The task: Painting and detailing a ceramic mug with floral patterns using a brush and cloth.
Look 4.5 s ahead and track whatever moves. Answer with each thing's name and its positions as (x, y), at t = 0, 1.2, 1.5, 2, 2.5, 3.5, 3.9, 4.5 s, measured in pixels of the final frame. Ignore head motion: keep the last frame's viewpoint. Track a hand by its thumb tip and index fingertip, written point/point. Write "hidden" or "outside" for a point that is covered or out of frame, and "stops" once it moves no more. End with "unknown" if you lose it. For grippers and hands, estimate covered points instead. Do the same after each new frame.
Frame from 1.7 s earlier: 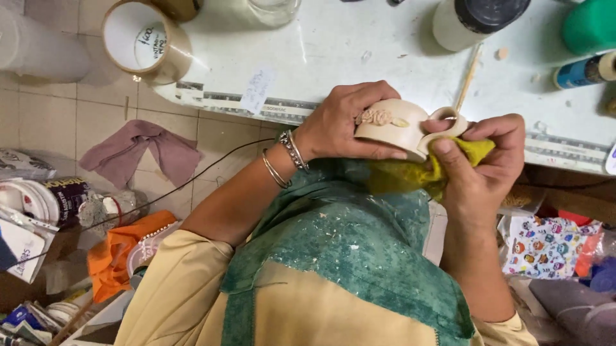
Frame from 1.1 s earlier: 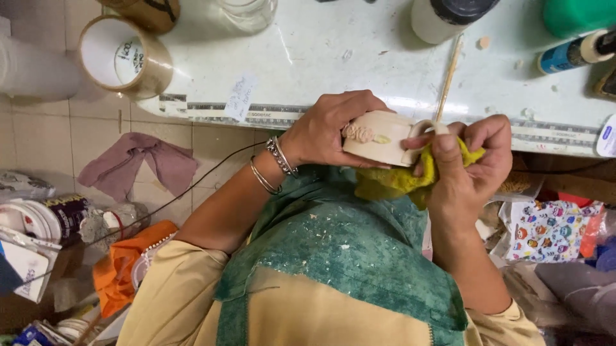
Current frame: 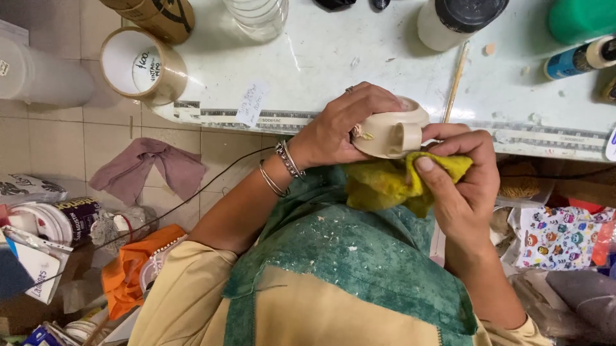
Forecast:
yellow-green cloth: (404, 182) (409, 173) (408, 169) (427, 171) (401, 170) (401, 182) (393, 175) (407, 182)
left hand: (397, 154)/(403, 108) (399, 158)/(405, 116) (399, 156)/(402, 109) (396, 155)/(395, 104) (395, 150)/(394, 100) (393, 147)/(392, 98) (395, 150)/(395, 101) (394, 155)/(396, 108)
right hand: (423, 159)/(439, 153) (436, 133)/(455, 132) (409, 148)/(434, 150) (449, 152)/(464, 143) (405, 140)/(421, 142) (407, 158)/(424, 156) (397, 149)/(420, 149) (424, 148)/(445, 145)

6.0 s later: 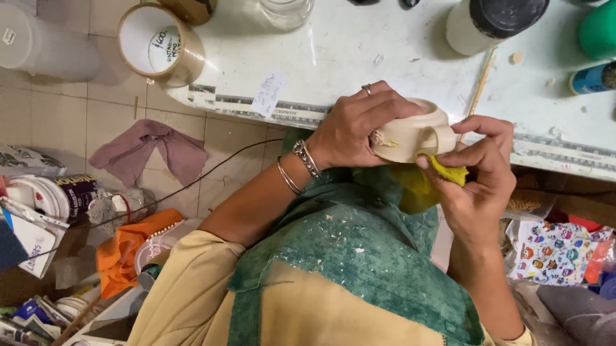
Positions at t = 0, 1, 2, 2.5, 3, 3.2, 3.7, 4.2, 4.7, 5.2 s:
cream ceramic mug with floral relief: (409, 132) (409, 122) (396, 93) (422, 93) (400, 90) (400, 90) (400, 90) (386, 90) (381, 86) (381, 86)
yellow-green cloth: (422, 181) (418, 173) (495, 284) (510, 306) (462, 250) (472, 250) (447, 239) stops
wooden paintbrush: (481, 86) (481, 86) (481, 86) (481, 86) (481, 86) (481, 86) (481, 86) (481, 86) (504, 113) outside
left hand: (416, 152)/(420, 108) (416, 149)/(415, 94) (424, 136)/(423, 88) (446, 136)/(439, 91) (385, 124)/(366, 69) (378, 124)/(363, 74) (400, 136)/(374, 56) (392, 130)/(354, 65) (341, 122)/(291, 69) (341, 143)/(327, 124)
right hand: (419, 159)/(445, 160) (434, 153)/(459, 163) unknown

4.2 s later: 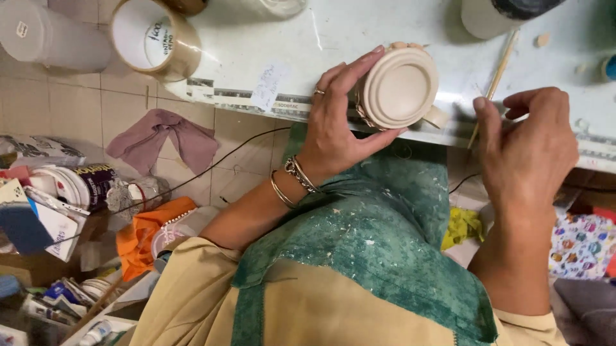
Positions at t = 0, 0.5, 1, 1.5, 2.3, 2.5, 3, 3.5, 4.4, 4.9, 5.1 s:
wooden paintbrush: (498, 77) (530, 111) outside outside outside (496, 142) (355, 152) (323, 233) (538, 80) (604, 53) (568, 124)
translucent white plastic jar: (491, 15) (491, 15) (491, 15) (546, 6) (447, 145) (396, 156) (371, 179) (362, 217) (332, 134) (337, 109) (342, 123)
black jar lid: (527, 7) (527, 7) (527, 7) outside (501, 155) (430, 179) (370, 197) (364, 243) (537, 82) (471, 64) (471, 64)
left hand: (404, 131)/(364, 63) (349, 124)/(295, 70) (348, 148)/(334, 128) (355, 163)/(339, 140) (394, 218)/(371, 152) (400, 213)/(377, 136) (368, 193)/(371, 149) (353, 248)/(374, 215) (358, 179)/(338, 97) (358, 132)/(314, 64) (361, 147)/(324, 82)
right hand: (484, 100)/(516, 109) (528, 134)/(528, 142) (563, 94)/(595, 93) (518, 17)/outside (447, 167)/(542, 114) (380, 200)/(469, 133) (331, 211)/(391, 145) (351, 272)/(341, 200) (610, 68)/(528, 50) (584, 67)/(587, 51) unknown

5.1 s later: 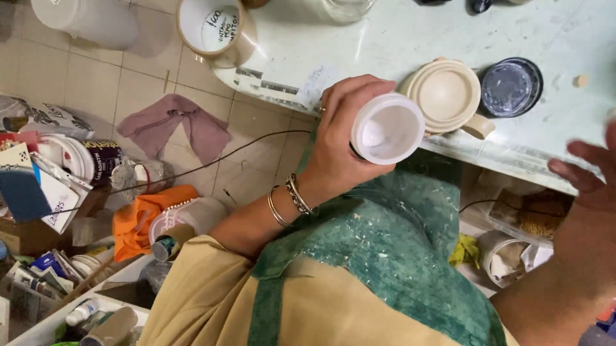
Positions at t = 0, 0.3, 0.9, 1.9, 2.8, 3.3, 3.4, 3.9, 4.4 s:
cream ceramic mug with floral relief: (443, 96) (443, 96) (443, 96) (443, 96) (443, 96) (450, 100) (453, 102) (469, 133) (478, 175)
wooden paintbrush: (604, 157) (560, 227) (499, 246) (574, 220) (608, 194) outside outside (586, 169) (604, 174)
translucent white plastic jar: (387, 129) (393, 142) (406, 135) (423, 143) (367, 53) stops
left hand: (404, 153)/(387, 87) (410, 169)/(395, 99) (429, 158)/(399, 81) (449, 171)/(425, 96) (390, 99)/(332, 49) (437, 138)/(448, 98) (437, 138)/(447, 102) (446, 164)/(459, 143) (452, 177)/(467, 182)

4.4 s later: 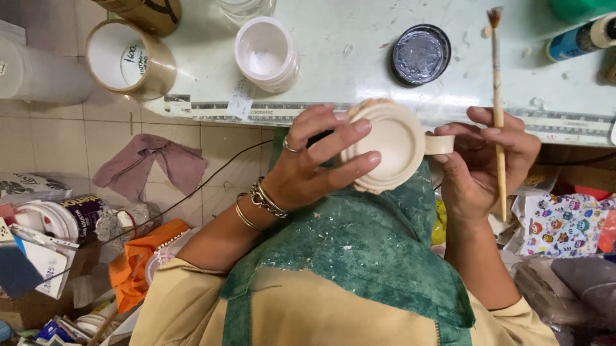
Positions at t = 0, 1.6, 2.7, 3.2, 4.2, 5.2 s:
cream ceramic mug with floral relief: (383, 145) (374, 157) (358, 148) (360, 152) (349, 139) (346, 135)
wooden paintbrush: (499, 115) (538, 219) (554, 216) (547, 218) (494, 230) (480, 234)
left hand: (374, 152)/(373, 153) (373, 184)/(367, 195) (352, 170)/(359, 115) (353, 175)/(357, 122) (359, 161)/(344, 118) (371, 154)/(348, 112)
right hand: (449, 154)/(493, 135) (568, 252)/(554, 244) (584, 255)/(581, 238) (566, 237)/(566, 225) (486, 251)/(482, 221) (458, 219)/(448, 217)

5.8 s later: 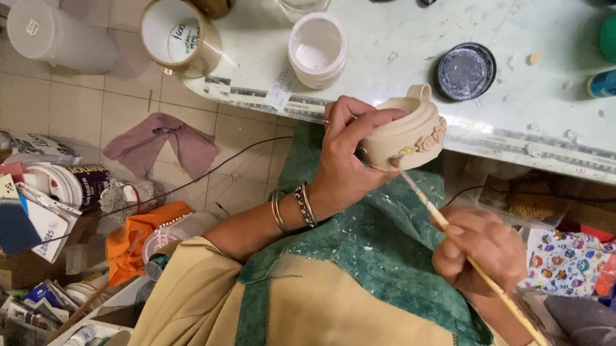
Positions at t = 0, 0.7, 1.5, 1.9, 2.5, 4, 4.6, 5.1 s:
wooden paintbrush: (470, 258) (491, 253) (513, 237) (533, 217) (529, 219) (522, 254) (544, 249) (501, 259)
left hand: (410, 156)/(398, 114) (413, 157)/(399, 115) (417, 159)/(405, 122) (399, 145)/(404, 126) (405, 152)/(408, 130) (390, 145)/(394, 145) (398, 153)/(394, 146) (406, 174)/(388, 129)
right hand: (461, 231)/(457, 231) (475, 231)/(471, 227) (503, 216)/(502, 217) (528, 201)/(524, 202) (524, 208)/(527, 209) (523, 240)/(499, 246) (531, 234)/(564, 240) (488, 254)/(473, 249)

